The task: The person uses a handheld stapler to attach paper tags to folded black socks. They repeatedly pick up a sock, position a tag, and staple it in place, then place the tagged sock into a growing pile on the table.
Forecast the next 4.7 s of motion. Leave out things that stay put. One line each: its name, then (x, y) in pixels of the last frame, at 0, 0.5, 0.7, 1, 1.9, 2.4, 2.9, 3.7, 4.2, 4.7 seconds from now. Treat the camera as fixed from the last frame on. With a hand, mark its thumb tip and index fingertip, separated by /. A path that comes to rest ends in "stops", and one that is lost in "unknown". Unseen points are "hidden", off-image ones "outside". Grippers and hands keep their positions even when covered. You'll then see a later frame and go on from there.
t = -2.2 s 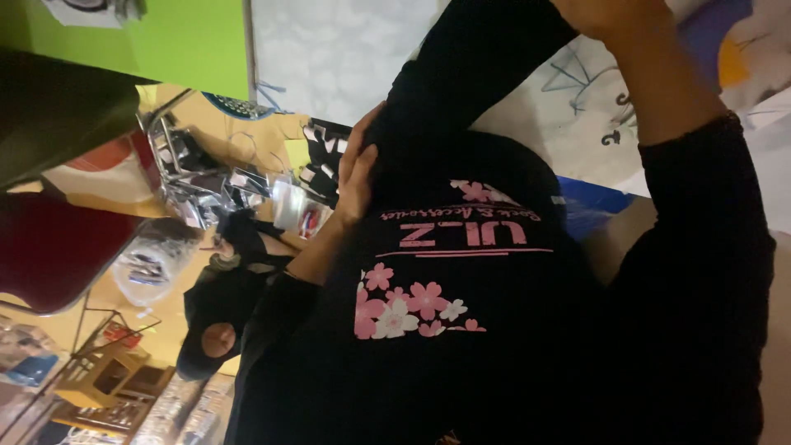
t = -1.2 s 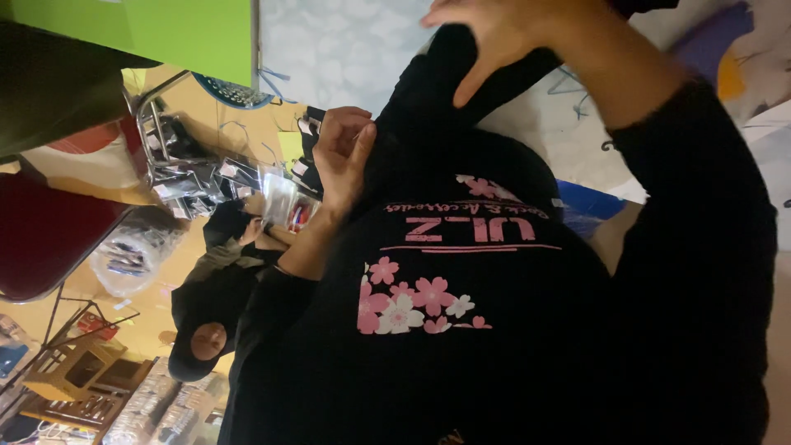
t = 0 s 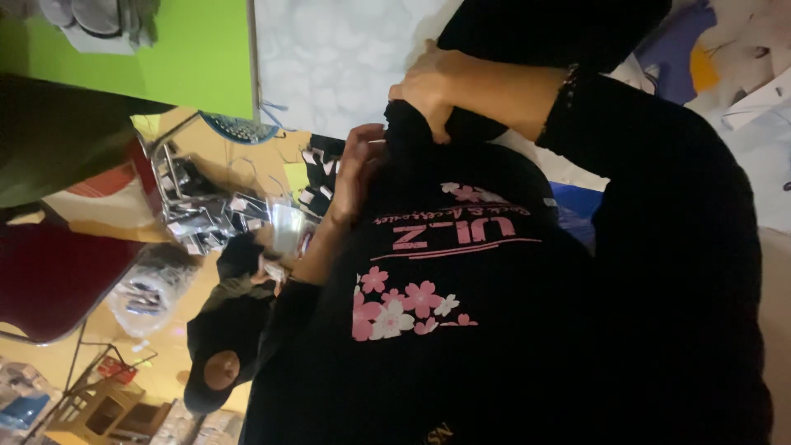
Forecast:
stack of black socks: (507, 49) (378, 67) (448, 45) (462, 58) (521, 54) (522, 63) (537, 64) (531, 32) (537, 71) outside
black sock pair: hidden hidden hidden hidden hidden hidden hidden (619, 75) (610, 90) (701, 93)
left hand: (368, 142)/(380, 131) (352, 58)/(380, 37) (347, 10)/outside (393, 43)/(411, 37) outside (612, 6)/(618, 7) (619, 17)/(613, 27) (556, 105)/(550, 86) (643, 28)/(587, 53) (490, 145)/(477, 134)
right hand: (447, 146)/(398, 101) (391, 158)/(327, 22) unknown

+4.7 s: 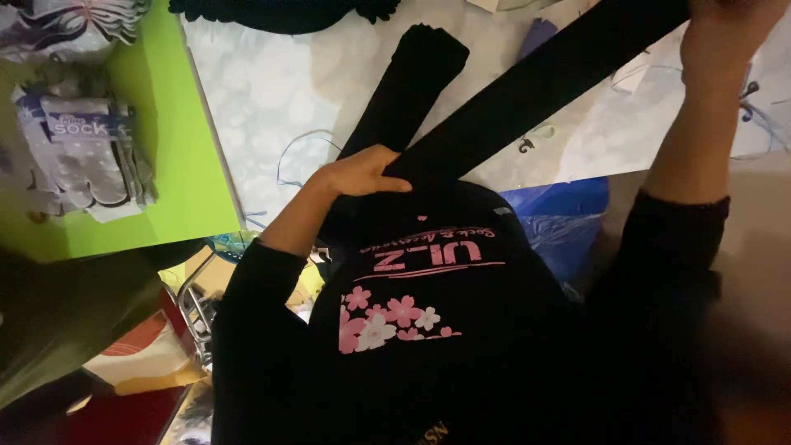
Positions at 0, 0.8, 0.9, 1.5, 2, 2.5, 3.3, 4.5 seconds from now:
blue tagging gun: (539, 35) (530, 51) (532, 50) outside outside (561, 42) (469, 124) (417, 153)
black sock pair: (525, 96) (393, 118) (389, 121) (387, 130) (395, 136) (419, 105) (400, 141) (373, 140)
floral paper tag: hidden hidden hidden hidden hidden (550, 8) (424, 138) (384, 101)
left hand: (411, 189)/(400, 185) (397, 151)/(413, 113) (393, 154)/(412, 115) (387, 120)/(392, 118) (389, 111)/(396, 102) (414, 107)/(396, 113) (411, 144)/(399, 117) (379, 120)/(371, 118)
right hand: (642, 1)/(646, 13) (531, 78)/(550, 31) (536, 74)/(557, 37) outside outside (513, 29)/(516, 21) (430, 124)/(465, 87) (403, 140)/(415, 138)

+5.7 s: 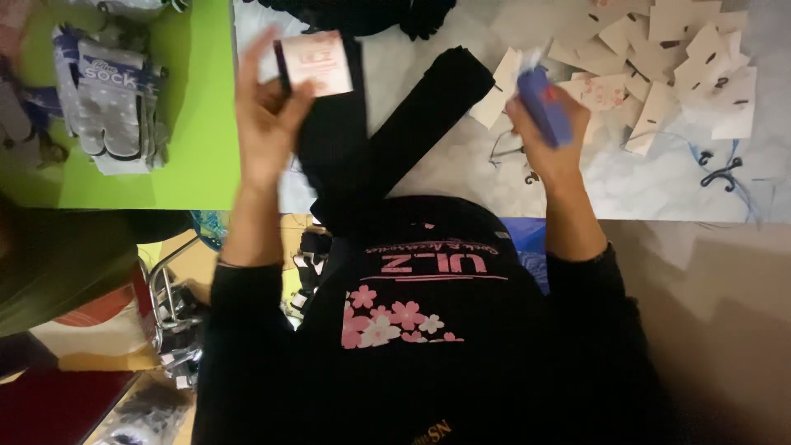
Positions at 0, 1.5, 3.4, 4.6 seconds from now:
blue tagging gun: (544, 106) (630, 140) (668, 24) (478, 143)
black sock pair: (329, 117) (307, 121) stops
black sock pair: hidden (504, 114) (460, 114) (424, 114)
floral paper tag: (316, 64) (319, 87) stops
floral paper tag: hidden hidden (580, 72) (431, 77)
left hand: (313, 80)/(281, 43) (439, 172)/(442, 159) (458, 104)/(436, 119) (421, 99)/(416, 90)
right hand: (506, 103)/(508, 107) (625, 95)/(628, 93) (684, 12)/outside (448, 141)/(465, 136)

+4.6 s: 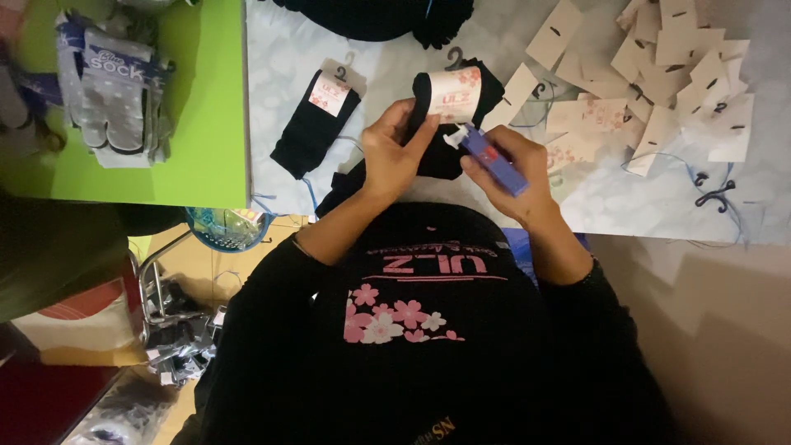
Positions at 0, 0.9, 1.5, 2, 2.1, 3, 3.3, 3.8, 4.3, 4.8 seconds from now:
blue tagging gun: (492, 159) (463, 160) (509, 103) (556, 113) (632, 115) (523, 85) (554, 112) (575, 113) (530, 150) (550, 155)
black sock pair: (442, 130) (454, 131) (334, 127) (341, 120) stops
black sock pair: hidden hidden hidden (465, 118) (495, 128) (426, 150) (401, 144) (433, 149) (450, 160) (469, 168)
floral paper tag: (454, 94) (443, 105) (335, 86) (330, 81) stops
floral paper tag: hidden hidden hidden hidden hidden hidden (517, 117) (551, 110) (485, 134) (489, 163)
left hand: (439, 114)/(436, 105) (429, 142)/(444, 125) (318, 90)/(280, 48) (437, 155)/(430, 107) (421, 188)/(416, 178) (415, 171)/(429, 130) (403, 151)/(404, 130) (433, 136)/(428, 137) (466, 159)/(465, 142) (464, 174)/(465, 149)
right hand: (463, 156)/(479, 152) (449, 145)/(444, 172) (489, 104)/(514, 107) (516, 114)/(531, 89) (582, 104)/(614, 88) (496, 94)/(522, 93) (530, 123)/(541, 121) (556, 99)/(563, 107) (481, 151)/(494, 121) (496, 171)/(523, 137)

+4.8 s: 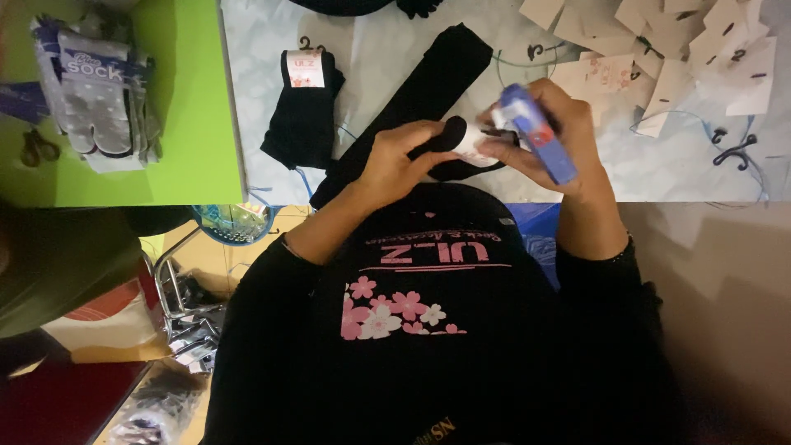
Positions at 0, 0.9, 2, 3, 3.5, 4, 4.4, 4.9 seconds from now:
blue tagging gun: (536, 132) (476, 139) (517, 130) (653, 69) (448, 170) (530, 15) (584, 54) (506, 46)
black sock pair: (457, 151) (429, 121) (366, 122) (303, 120) stops
black sock pair: hidden hidden hidden (501, 103) (461, 109) (401, 111) (390, 111) (421, 129)
floral paper tag: (476, 145) (442, 80) (349, 67) (319, 84) stops
floral paper tag: hidden hidden hidden hidden hidden hidden (531, 61) (513, 78)
left hand: (452, 157)/(450, 131) (430, 110)/(427, 100) (348, 96)/(321, 59) (412, 168)/(404, 140) (436, 124)/(436, 131) (398, 122)/(399, 116) (395, 115)/(386, 87) (419, 120)/(419, 111)
right hand: (481, 154)/(507, 115) (450, 140)/(468, 139) (484, 138)/(490, 143) (580, 72)/(616, 48) (436, 159)/(450, 149) (542, 39)/(547, 7) (573, 55)/(585, 55) (513, 62)/(520, 43)

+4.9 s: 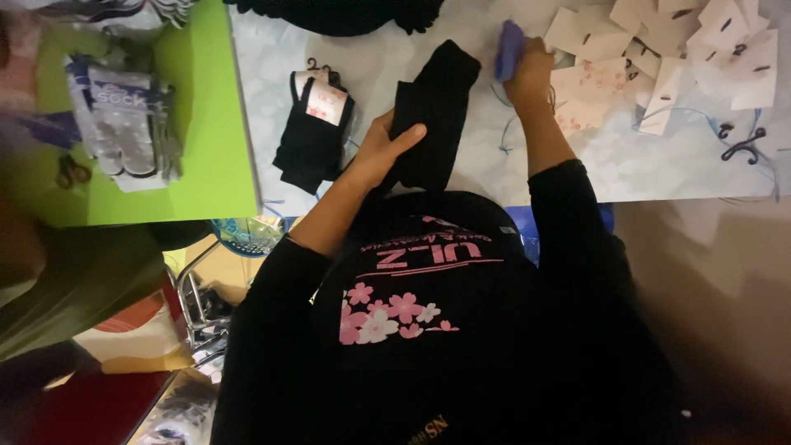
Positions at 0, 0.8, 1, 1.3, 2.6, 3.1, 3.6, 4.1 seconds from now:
blue tagging gun: (508, 52) (508, 113) (517, 110) (509, 126) (463, 140) (460, 135) (493, 134) (452, 166)
black sock pair: (426, 136) (444, 167) (433, 153) (416, 140) (411, 142) (407, 146) (381, 127) (341, 135)
floral paper tag: (514, 81) (454, 143) (458, 142) (426, 101) (418, 100) (408, 99) (375, 76) (354, 104)
left hand: (423, 127)/(424, 119) (443, 151)/(455, 126) (449, 146)/(440, 115) (431, 114)/(424, 113) (434, 119)/(423, 103) (422, 124)/(421, 102) (376, 105)/(391, 108) (457, 197)/(437, 197)
right hand: (516, 67)/(521, 48) (460, 137)/(477, 90) (464, 138)/(496, 92) (468, 126)/(490, 108) (436, 147)/(451, 158) (440, 128)/(445, 140) (466, 137)/(482, 111) (487, 148)/(470, 122)

